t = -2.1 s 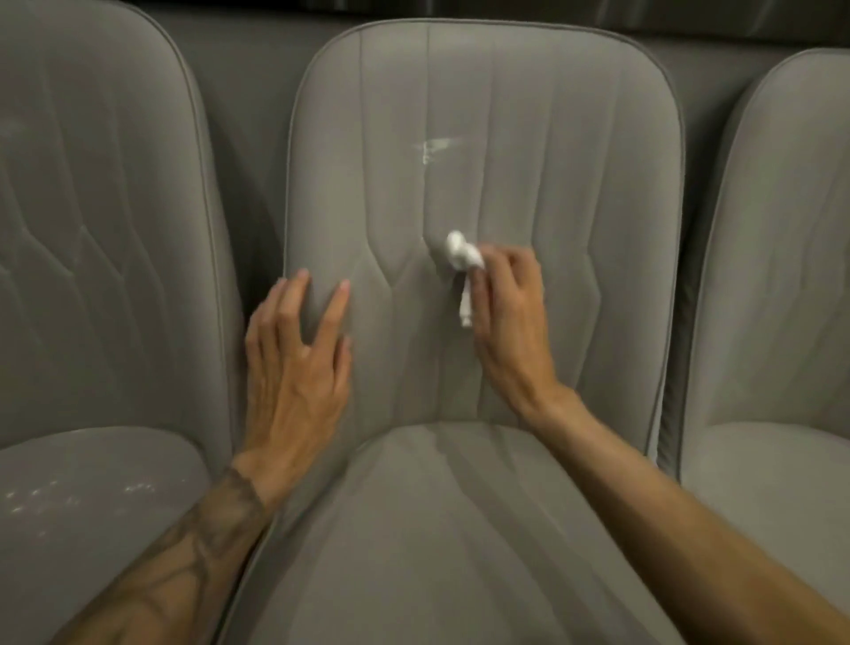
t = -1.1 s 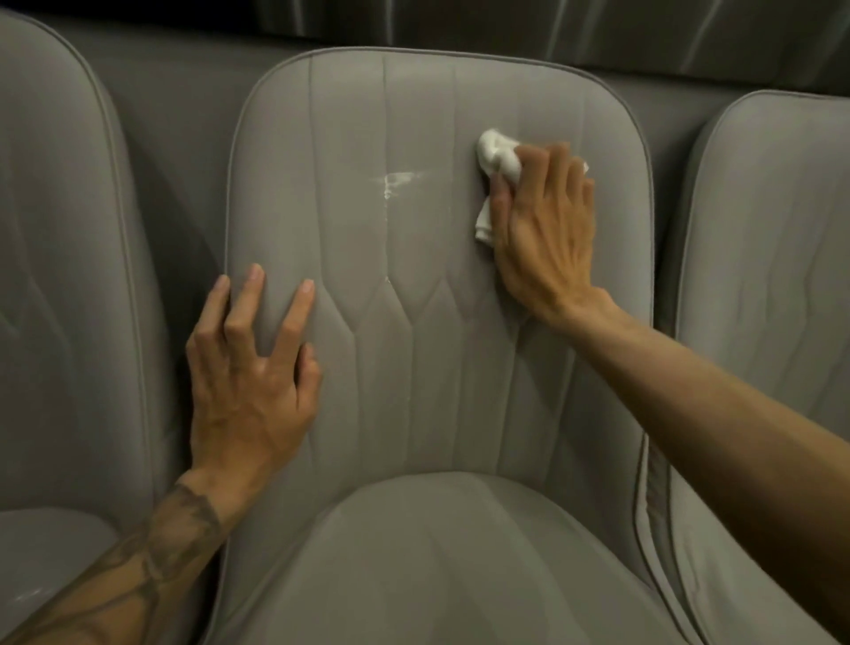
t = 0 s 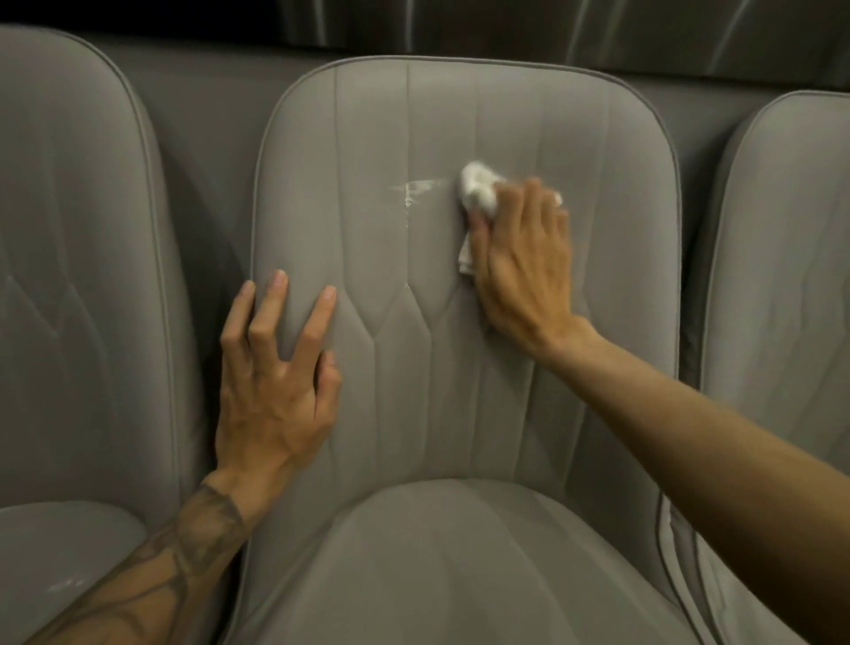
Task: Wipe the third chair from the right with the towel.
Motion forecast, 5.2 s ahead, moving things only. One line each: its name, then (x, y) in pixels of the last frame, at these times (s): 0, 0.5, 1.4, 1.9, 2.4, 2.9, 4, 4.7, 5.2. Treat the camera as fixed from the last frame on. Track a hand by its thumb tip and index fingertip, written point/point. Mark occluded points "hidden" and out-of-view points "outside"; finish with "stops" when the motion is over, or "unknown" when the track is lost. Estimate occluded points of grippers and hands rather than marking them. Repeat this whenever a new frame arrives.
small white towel: (486, 202) (478, 191) (436, 163) (398, 127) (370, 117) (324, 204) (441, 211) (396, 332) (333, 368)
left hand: (319, 348)/(318, 289) (318, 349)/(319, 289) (318, 349)/(320, 290) (314, 348)/(315, 295) (311, 351)/(312, 303) (312, 352)/(310, 311) (311, 351)/(309, 316) (309, 349)/(307, 314) (295, 342)/(287, 301)
right hand: (486, 207)/(500, 200) (484, 187)/(500, 183) (440, 162)/(455, 167) (409, 121)/(428, 132) (374, 116)/(392, 128) (329, 208)/(346, 212) (445, 212)/(462, 215) (399, 336)/(409, 331) (332, 367)/(341, 356)

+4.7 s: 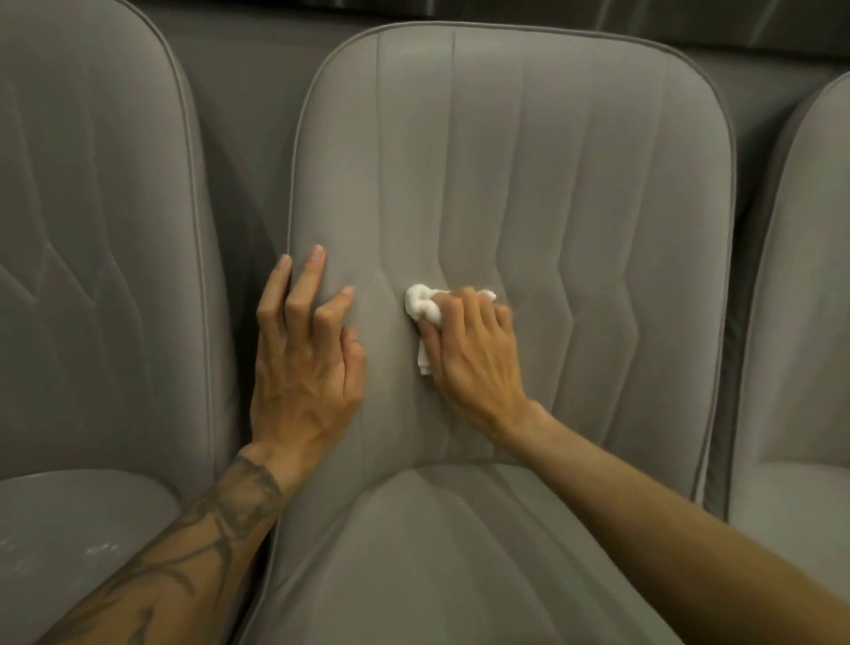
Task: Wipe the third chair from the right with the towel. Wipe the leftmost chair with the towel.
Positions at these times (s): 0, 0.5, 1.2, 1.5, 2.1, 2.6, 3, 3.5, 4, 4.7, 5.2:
small white towel: (428, 311) (364, 346) (343, 129) (291, 371) (310, 450) (300, 563) (306, 560) outside outside (106, 555) (122, 545)
left hand: (341, 325)/(340, 290) (328, 317)/(320, 276) (320, 345)/(277, 289) (311, 445)/(284, 386) (314, 492)/(267, 427) (294, 559)/(280, 476) outside/(258, 587) outside outside outside outside
right hand: (430, 315)/(440, 311) (363, 344)/(372, 335) (350, 134)/(369, 151) (296, 372)/(317, 371) (316, 455)/(323, 448) (302, 564)/(316, 576) (308, 561)/(330, 572) outside outside (97, 552)/(134, 560) (102, 554)/(153, 540)

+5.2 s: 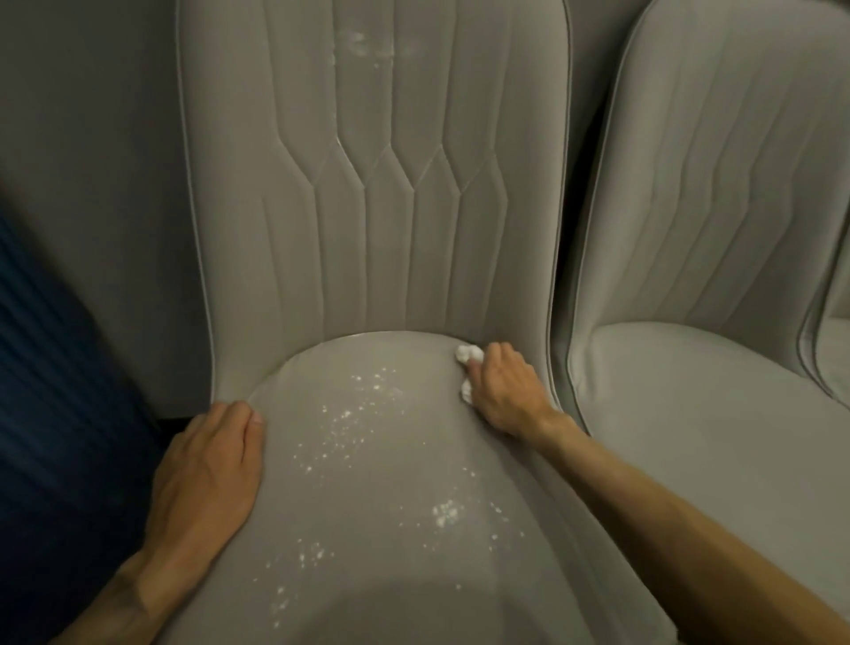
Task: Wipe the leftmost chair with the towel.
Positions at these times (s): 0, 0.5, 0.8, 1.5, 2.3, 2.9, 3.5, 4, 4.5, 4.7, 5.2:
small white towel: (470, 362) (441, 353) (387, 383) (383, 356) (455, 400) (408, 487) (445, 520) (541, 547) (571, 538) (463, 572) (418, 498)
left hand: (249, 416)/(243, 456) (247, 416)/(243, 450) (246, 418)/(244, 452) (237, 414)/(238, 449) (243, 418)/(240, 452) (243, 417)/(235, 454) (245, 419)/(235, 458) (244, 416)/(234, 456) (244, 415)/(233, 453) (242, 416)/(234, 453) (221, 446)/(214, 470)
right hand: (471, 363)/(481, 361) (445, 346)/(458, 354) (391, 376)/(406, 386) (387, 347)/(397, 355) (457, 390)/(472, 407) (412, 473)/(428, 492) (448, 511)/(467, 524) (539, 545)/(567, 578) (571, 534)/(598, 568) (466, 565)/(480, 585) (422, 494)/(433, 515)

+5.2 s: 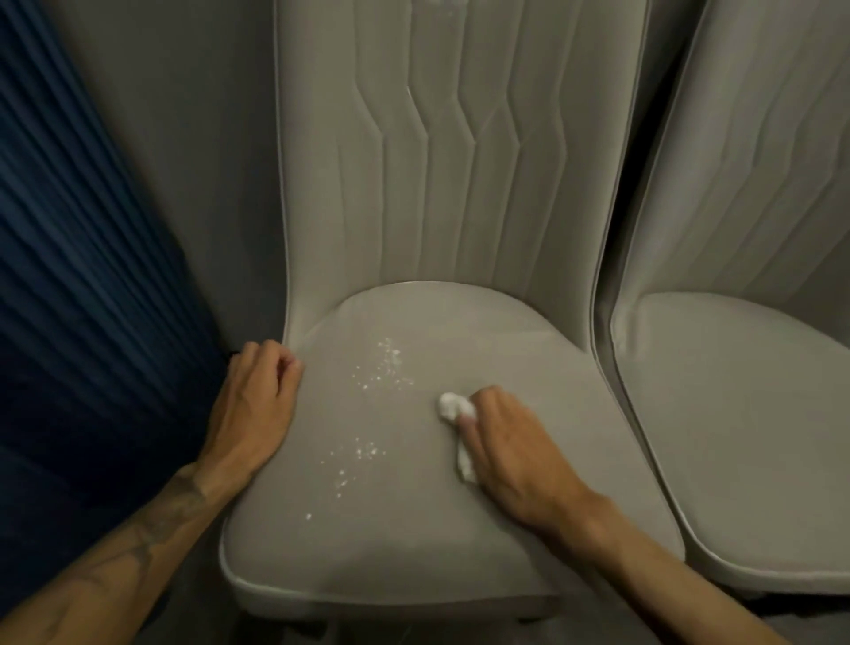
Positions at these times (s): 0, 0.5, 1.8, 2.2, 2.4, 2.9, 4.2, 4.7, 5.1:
small white towel: (460, 418) (437, 393) (403, 307) (362, 315) (342, 308) (315, 340) (285, 520) (245, 541) (225, 592)
left hand: (294, 361)/(288, 380) (280, 358)/(275, 381) (276, 359)/(277, 384) (276, 357)/(276, 384) (276, 356)/(274, 382) (272, 355)/(271, 380) (266, 405)/(261, 378) (264, 426)/(268, 385) (271, 434)/(263, 391)
right hand: (463, 414)/(471, 433) (446, 383)/(453, 401) (408, 304)/(413, 305) (365, 306)/(376, 317) (340, 308)/(348, 312) (318, 330)/(339, 339) (285, 506)/(305, 503) (242, 530)/(264, 525) (223, 586)/(245, 571)

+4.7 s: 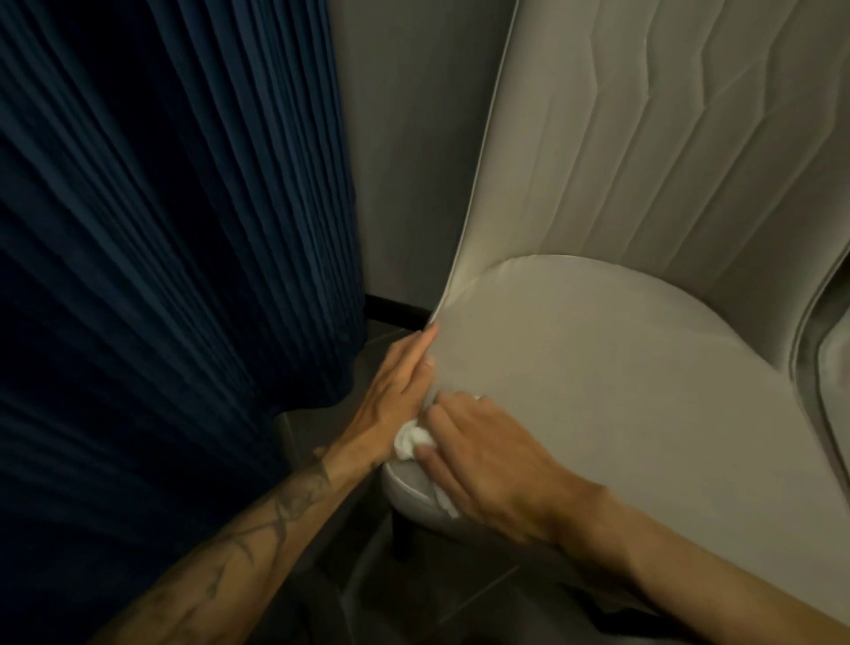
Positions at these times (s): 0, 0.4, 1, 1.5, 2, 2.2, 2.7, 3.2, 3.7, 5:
small white towel: (417, 447) (397, 482) (413, 489) (404, 361) (399, 464) (370, 444) (404, 480) (475, 524) (515, 529) (684, 296)
left hand: (427, 357)/(432, 323) (430, 367)/(426, 327) (416, 357)/(414, 338) (364, 409)/(399, 396) (374, 438)/(392, 410) (387, 461)/(385, 417) (411, 479)/(390, 417) (397, 476)/(385, 411) (405, 463)/(386, 406) (512, 326)/(486, 309)
right hand: (419, 436)/(430, 439) (401, 476)/(410, 472) (418, 478)/(433, 482) (407, 356)/(421, 359) (391, 461)/(407, 459) (369, 438)/(384, 435) (403, 468)/(417, 469) (480, 517)/(494, 521) (526, 524)/(537, 524) (699, 294)/(707, 309)

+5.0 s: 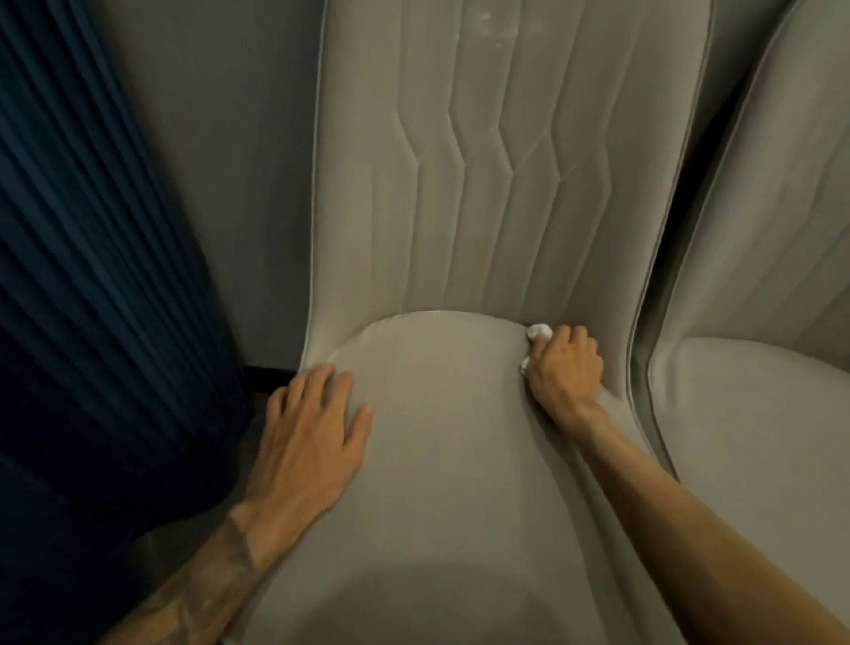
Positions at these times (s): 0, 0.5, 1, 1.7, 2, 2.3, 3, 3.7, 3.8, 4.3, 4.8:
small white towel: (538, 338) (478, 314) (424, 316) (398, 313) (379, 324) (355, 342) (362, 341) (469, 320) (459, 320) (472, 196) (537, 78)
left hand: (367, 406)/(348, 385) (364, 408)/(349, 393) (356, 407)/(347, 390) (350, 409)/(347, 389) (346, 410)/(349, 390) (338, 413)/(343, 401) (330, 416)/(330, 399) (334, 417)/(330, 403) (341, 413)/(333, 405) (348, 223)/(342, 192) (378, 126)/(376, 73)
right hand: (548, 336)/(559, 347) (482, 317)/(479, 320) (431, 321)/(432, 324) (402, 319)/(405, 325) (392, 314)/(399, 326) (362, 338)/(363, 341) (374, 342)/(377, 346) (472, 322)/(463, 312) (462, 322)/(454, 315) (484, 192)/(469, 192) (531, 105)/(544, 68)

